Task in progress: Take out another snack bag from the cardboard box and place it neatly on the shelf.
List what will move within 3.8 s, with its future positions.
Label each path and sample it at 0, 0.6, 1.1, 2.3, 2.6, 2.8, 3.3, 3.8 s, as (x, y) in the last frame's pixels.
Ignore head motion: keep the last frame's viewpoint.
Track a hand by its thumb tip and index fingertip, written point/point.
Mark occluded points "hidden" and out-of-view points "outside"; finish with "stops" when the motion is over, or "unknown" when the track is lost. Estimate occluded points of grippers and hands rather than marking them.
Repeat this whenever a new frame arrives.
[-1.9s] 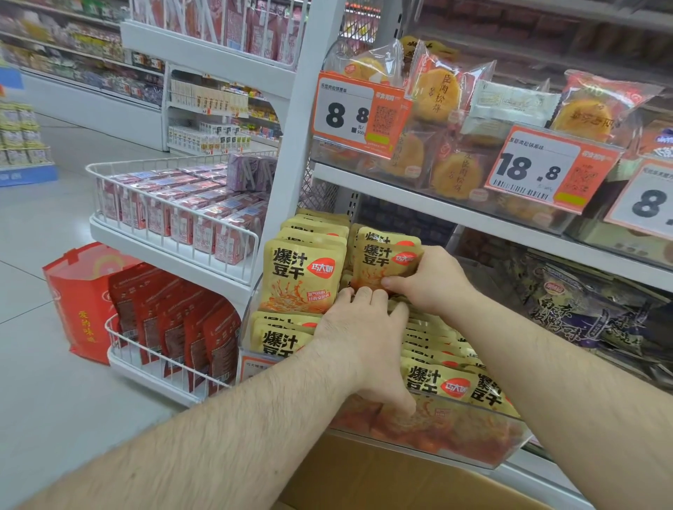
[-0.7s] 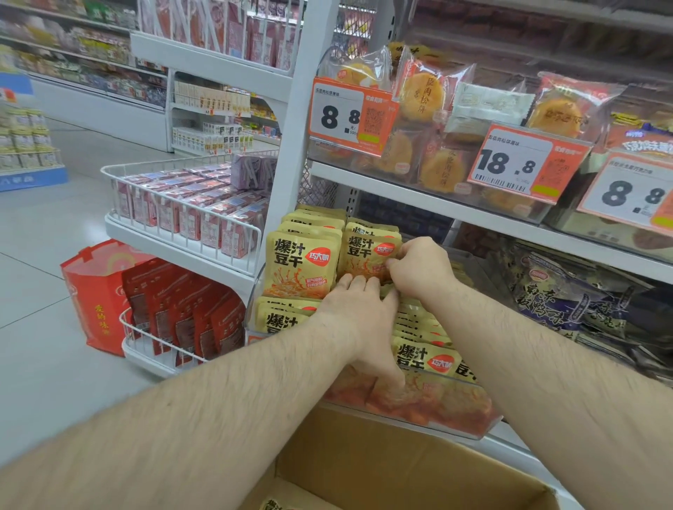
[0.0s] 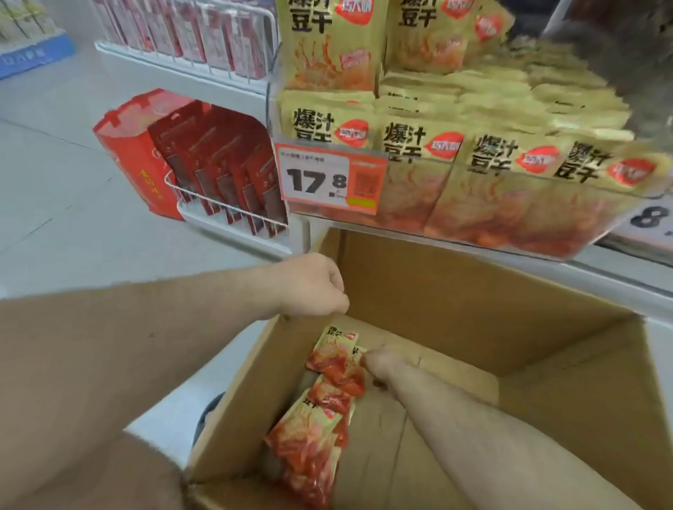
yellow dried tofu snack bag: hidden (386, 352) (317, 312) (336, 299) hidden hidden hidden hidden
yellow dried tofu snack bag: (333, 351) (333, 351) (333, 351) (386, 311) (391, 272) (423, 251) (639, 36) outside
left hand: (344, 306)/(338, 306) (356, 328)/(335, 326) (330, 319)/(328, 295) (329, 313)/(365, 287) (394, 283)/(414, 255) (421, 263)/(448, 212) (519, 139)/(491, 81) (481, 191)/(466, 58)

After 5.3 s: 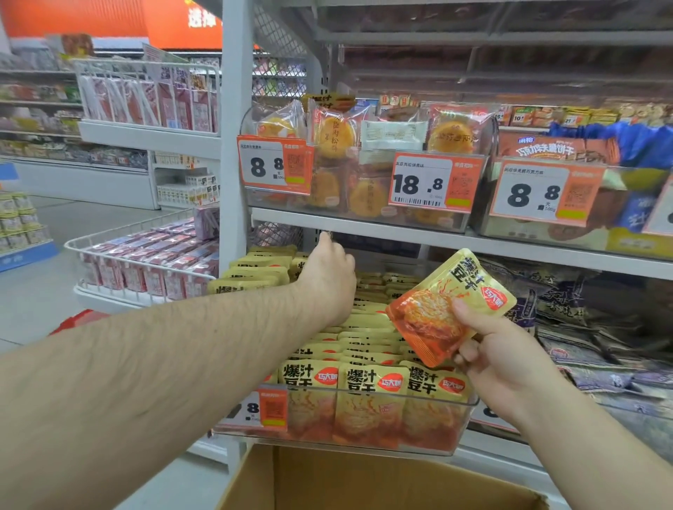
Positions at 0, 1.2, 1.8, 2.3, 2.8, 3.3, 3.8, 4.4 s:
yellow dried tofu snack bag: (450, 307) (335, 275) (331, 290) (324, 287) stops
left hand: (348, 294)/(343, 264) (360, 392)/(336, 316) (361, 390)/(336, 314) (363, 389)/(336, 312) (340, 397)/(336, 349) outside outside outside
right hand: (449, 301)/(447, 301) (327, 288)/(326, 267) (322, 304)/(321, 293) (313, 300)/(323, 297) (321, 301)/(345, 289) unknown

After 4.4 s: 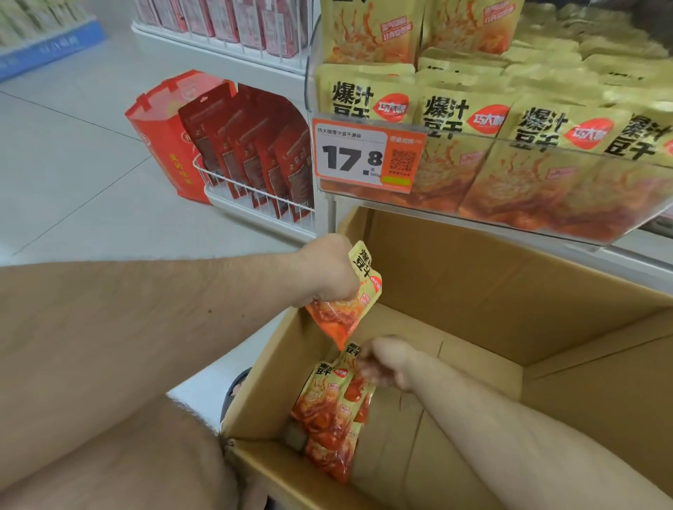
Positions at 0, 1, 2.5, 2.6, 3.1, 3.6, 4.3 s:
yellow dried tofu snack bag: (347, 298) (498, 363) hidden hidden hidden hidden hidden
yellow dried tofu snack bag: (352, 366) (461, 289) outside outside outside outside outside
left hand: (351, 292)/(353, 267) (400, 285)/(436, 276) (539, 157)/(548, 105) (499, 152)/(520, 81) (485, 145)/(511, 39) (485, 146)/(505, 46) (476, 146)/(500, 50)
right hand: (362, 359)/(354, 357) (498, 291)/(505, 289) outside outside outside outside outside

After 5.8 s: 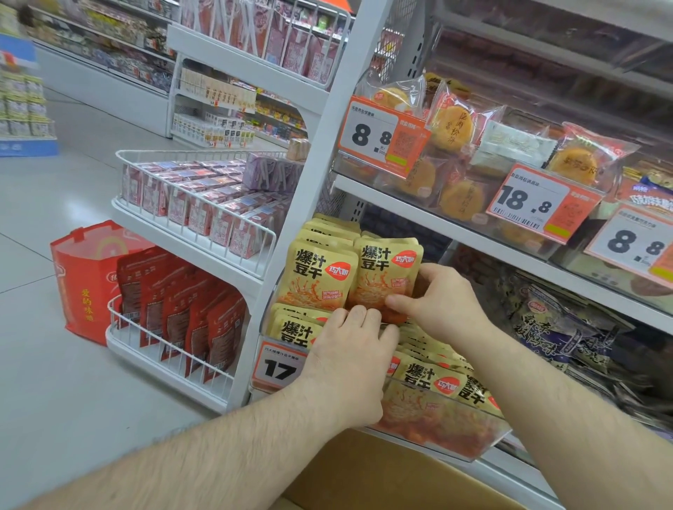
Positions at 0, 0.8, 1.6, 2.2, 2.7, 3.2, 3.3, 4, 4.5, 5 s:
yellow dried tofu snack bag: hidden (391, 260) (377, 280) (378, 267) hidden hidden hidden hidden hidden hidden
yellow dried tofu snack bag: (385, 278) (415, 272) (423, 291) (418, 273) (404, 281) (410, 283) (417, 279) (382, 294) (378, 286) (382, 291)
right hand: (386, 293)/(393, 279) (415, 295)/(416, 281) (405, 320)/(401, 296) (394, 291)/(394, 272) (387, 300)/(384, 279) (391, 297)/(394, 279) (396, 294)/(401, 279) (378, 306)/(386, 302) (371, 255)/(365, 245) (402, 262)/(400, 265)

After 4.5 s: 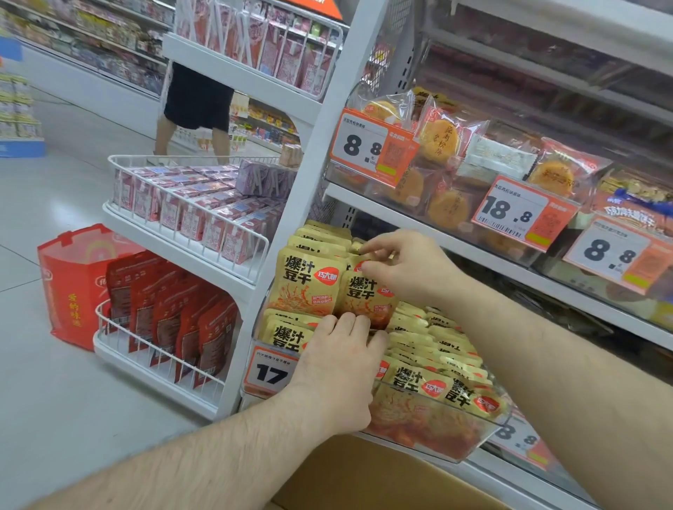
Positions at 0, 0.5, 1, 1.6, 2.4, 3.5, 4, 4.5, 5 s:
yellow dried tofu snack bag: hidden hidden hidden hidden outside (253, 500) (253, 493) (291, 499) hidden
left hand: (372, 380)/(383, 321) (374, 380)/(384, 319) (374, 381)/(384, 323) (374, 382)/(382, 322) (272, 474)/(285, 473) (265, 506)/(263, 452) (267, 498)/(267, 452) (279, 487)/(310, 457) (371, 499)/(391, 456)
right hand: (361, 262)/(356, 252) (391, 269)/(389, 271) (387, 257)/(385, 276) (370, 260)/(365, 256) (319, 471)/(309, 474) outside outside outside (402, 477)/(417, 492)

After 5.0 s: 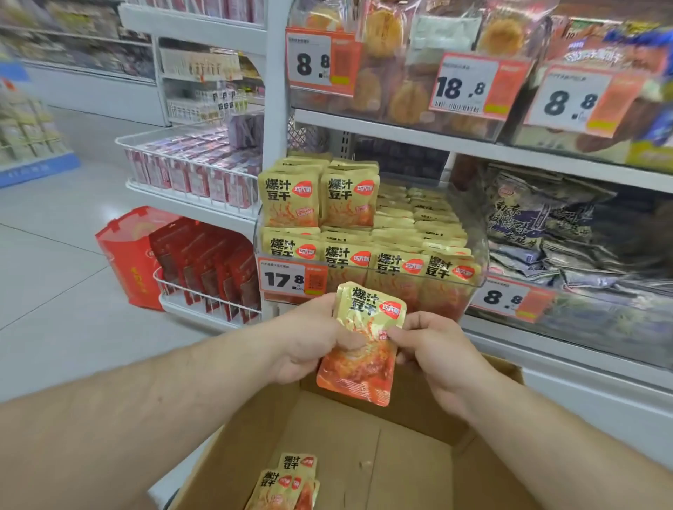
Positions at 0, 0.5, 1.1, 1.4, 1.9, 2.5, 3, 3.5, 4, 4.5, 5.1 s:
yellow dried tofu snack bag: (362, 344) (395, 318) (419, 186) (385, 178) (360, 193) (344, 199) (350, 210) (349, 207) (348, 224) stops
yellow dried tofu snack bag: (273, 493) (273, 493) (273, 493) (273, 493) (273, 493) (273, 493) (273, 493) (273, 493) (273, 493) (286, 455) (276, 371)
left hand: (360, 345)/(376, 318) (395, 328)/(398, 282) (345, 281)/(358, 220) (323, 303)/(350, 254) (319, 292)/(347, 249) (322, 294)/(347, 248) (323, 294)/(346, 247) (328, 275)/(348, 250) (303, 374)/(314, 372) (289, 387)/(295, 382) (290, 384)/(289, 368)
right hand: (386, 330)/(395, 336) (393, 322)/(386, 307) (417, 203)/(420, 187) (387, 198)/(386, 181) (362, 211)/(358, 191) (343, 213)/(344, 196) (346, 223)/(353, 216) (345, 225)/(372, 217) (298, 471)/(305, 476) (303, 462)/(301, 459) (309, 455)/(309, 462)

